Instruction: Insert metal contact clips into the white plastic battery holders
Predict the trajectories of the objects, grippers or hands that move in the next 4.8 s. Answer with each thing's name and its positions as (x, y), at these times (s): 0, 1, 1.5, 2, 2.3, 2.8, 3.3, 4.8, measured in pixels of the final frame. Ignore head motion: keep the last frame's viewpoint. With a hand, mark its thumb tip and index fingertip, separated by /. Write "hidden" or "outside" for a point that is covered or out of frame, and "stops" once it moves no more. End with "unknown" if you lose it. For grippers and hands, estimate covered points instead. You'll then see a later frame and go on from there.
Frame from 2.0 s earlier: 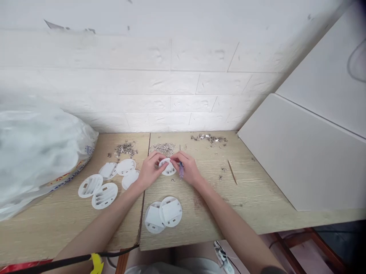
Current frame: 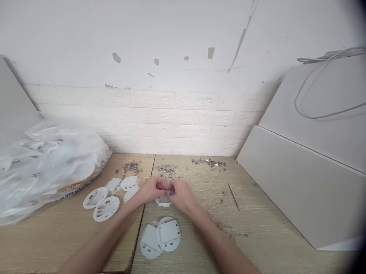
white round battery holder: (164, 199) (162, 207) (169, 192) (233, 171) (241, 178) (247, 184) stops
white round battery holder: (169, 234) (169, 234) (169, 234) (169, 234) (169, 234) (169, 234) (169, 232) (168, 178)
small purple screwdriver: (172, 193) (167, 202) (179, 186) (216, 162) (226, 164) (222, 161) (223, 160) (212, 166)
left hand: (166, 193)/(167, 192) (162, 198)/(164, 196) (170, 183)/(169, 182) (169, 181)/(168, 179) (169, 184)/(169, 181) (178, 208)/(179, 203) (174, 227)/(178, 214) (162, 170)/(170, 173)
right hand: (172, 192)/(169, 194) (166, 201)/(164, 197) (172, 183)/(169, 182) (226, 163)/(227, 164) (234, 168)/(239, 169) (227, 165)/(234, 161) (218, 159)/(214, 162) (211, 168)/(212, 171)

